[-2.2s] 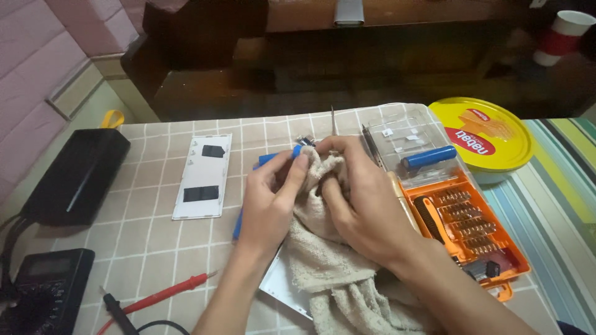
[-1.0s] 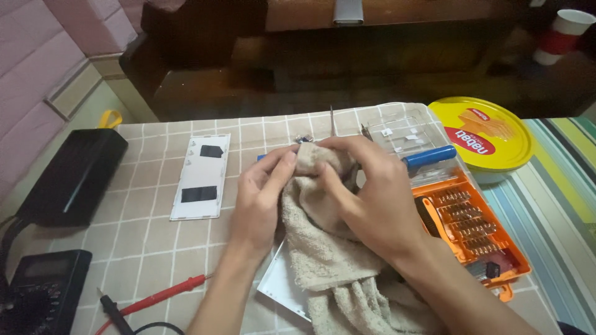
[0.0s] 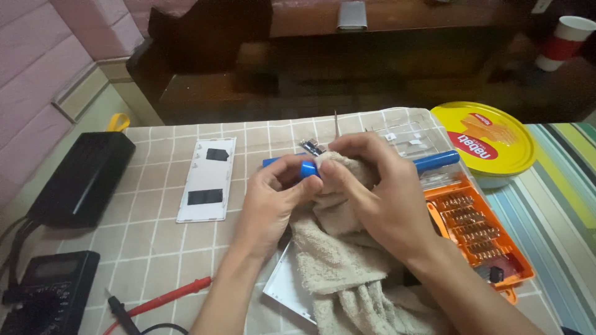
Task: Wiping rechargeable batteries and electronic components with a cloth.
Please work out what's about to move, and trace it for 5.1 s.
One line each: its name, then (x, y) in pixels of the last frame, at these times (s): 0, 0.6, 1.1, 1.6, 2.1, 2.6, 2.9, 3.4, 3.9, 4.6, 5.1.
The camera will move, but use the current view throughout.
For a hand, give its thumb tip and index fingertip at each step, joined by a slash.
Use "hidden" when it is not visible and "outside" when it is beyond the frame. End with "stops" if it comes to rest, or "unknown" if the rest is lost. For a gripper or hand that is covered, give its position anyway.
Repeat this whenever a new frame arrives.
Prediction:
blue cylindrical battery: (308, 168) (301, 165) (302, 165) (294, 163) (302, 169) (284, 165) (293, 168) (310, 173) hidden hidden hidden
left hand: (322, 183)/(322, 164) (315, 177)/(314, 151) (311, 170)/(312, 156) (306, 169)/(311, 155) (293, 155)/(319, 159) (304, 163)/(311, 150) (312, 172)/(314, 173) (324, 178)/(316, 192) (297, 159)/(315, 180) (295, 168)/(289, 179) (301, 165)/(311, 171)
right hand: (328, 170)/(331, 149) (326, 179)/(317, 153) (324, 180)/(325, 151) (317, 179)/(321, 154) (318, 183)/(325, 161) (324, 189)/(319, 160) (318, 192)/(316, 158) (322, 197)/(330, 174) (315, 192)/(318, 155) (315, 186)/(314, 154) (311, 189)/(312, 156)

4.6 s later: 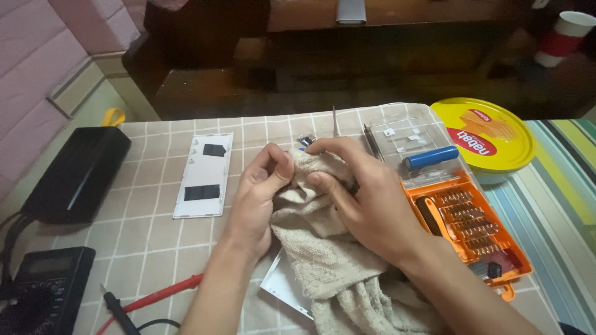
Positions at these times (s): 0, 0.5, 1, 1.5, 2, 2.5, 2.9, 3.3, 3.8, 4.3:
blue cylindrical battery: hidden hidden hidden hidden (291, 163) (310, 172) (304, 166) (303, 165) (291, 177) (294, 169)
left hand: (292, 164)/(287, 174) (298, 160)/(308, 166) (313, 169)/(318, 167) (318, 169)/(326, 167) (314, 168)/(315, 159) (308, 163)/(321, 164) (296, 155)/(316, 161) (288, 152)/(308, 155) (281, 153)/(313, 170) (278, 154)/(303, 161)
right hand: (313, 182)/(311, 148) (309, 184)/(309, 150) (314, 188)/(316, 153) (313, 189)/(325, 163) (318, 186)/(313, 158) (321, 191)/(327, 165) (315, 181)/(312, 160) (318, 172)/(316, 158) (297, 215)/(297, 200) (317, 172)/(311, 165)

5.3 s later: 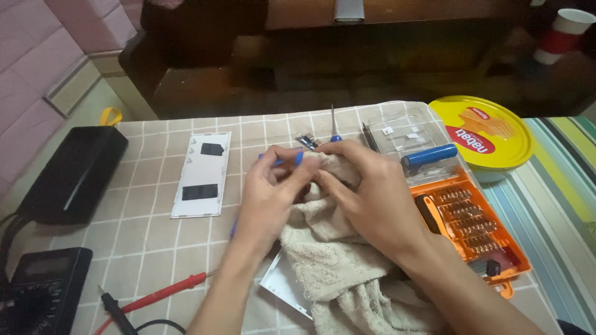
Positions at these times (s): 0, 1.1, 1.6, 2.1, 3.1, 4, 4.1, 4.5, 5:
left hand: (317, 164)/(311, 160) (294, 158)/(312, 173) (297, 163)/(298, 181) (315, 164)/(326, 172) (325, 175)/(332, 175) (307, 162)/(315, 156) (290, 149)/(319, 154) (285, 156)/(310, 155) (275, 153)/(306, 156)
right hand: (319, 178)/(318, 151) (306, 185)/(317, 152) (307, 187)/(315, 162) (332, 186)/(337, 165) (328, 189)/(341, 175) (319, 180)/(321, 156) (318, 173)/(330, 155) (311, 187)/(317, 163) (315, 180)/(319, 166)

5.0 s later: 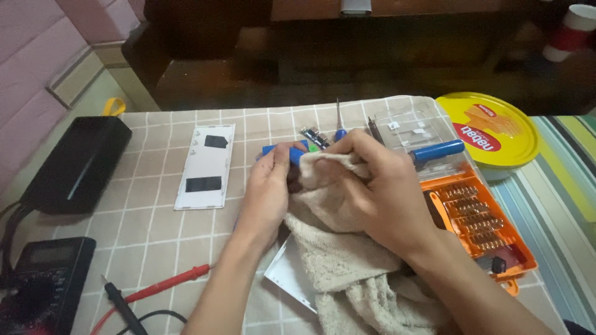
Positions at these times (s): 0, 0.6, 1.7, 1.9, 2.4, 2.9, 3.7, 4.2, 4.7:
blue cylindrical battery: (296, 157) (304, 146) hidden hidden hidden hidden hidden hidden (313, 151)
left hand: (280, 146)/(312, 150) (296, 141)/(316, 169) (304, 153)/(317, 170) (307, 152)/(313, 171) (313, 154)/(323, 179) (339, 172)/(340, 167) (314, 153)/(317, 143) (315, 153)/(327, 172) (314, 159)/(330, 146)
right hand: (321, 173)/(326, 159) (320, 172)/(325, 140) (313, 182)/(322, 147) (313, 181)/(320, 147) (316, 178)/(328, 151) (331, 181)/(345, 169) (320, 175)/(326, 142) (318, 174)/(332, 159) (320, 171)/(335, 152)

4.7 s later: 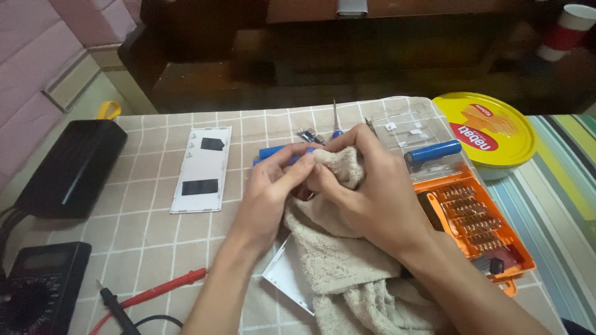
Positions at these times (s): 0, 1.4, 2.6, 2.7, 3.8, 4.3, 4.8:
blue cylindrical battery: (308, 153) (297, 158) hidden hidden hidden (310, 153) (299, 152)
left hand: (310, 161)/(326, 148) (285, 150)/(309, 149) (295, 150)/(313, 176) (294, 148)/(312, 179) (314, 155)/(317, 192) (313, 158)/(328, 149) (299, 158)/(311, 143)
right hand: (315, 173)/(330, 154) (305, 185)/(298, 148) (311, 181)/(319, 149) (309, 181)/(319, 149) (317, 183)/(333, 164) (329, 186)/(331, 156) (320, 175)/(328, 141)

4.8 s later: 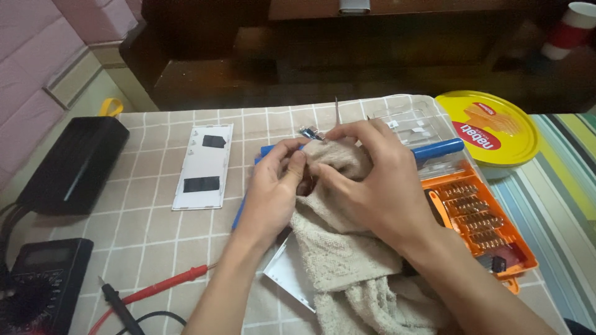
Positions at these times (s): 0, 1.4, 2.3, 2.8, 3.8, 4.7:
blue cylindrical battery: (301, 149) (288, 160) hidden hidden hidden hidden
left hand: (301, 155)/(313, 141) (270, 138)/(302, 163) (299, 145)/(317, 167) (299, 144)/(316, 165) (318, 158)/(331, 156) (318, 160)/(329, 148)
right hand: (322, 172)/(330, 138) (309, 192)/(301, 156) (313, 186)/(324, 144) (309, 179)/(320, 145) (330, 178)/(338, 160) (328, 177)/(326, 149)

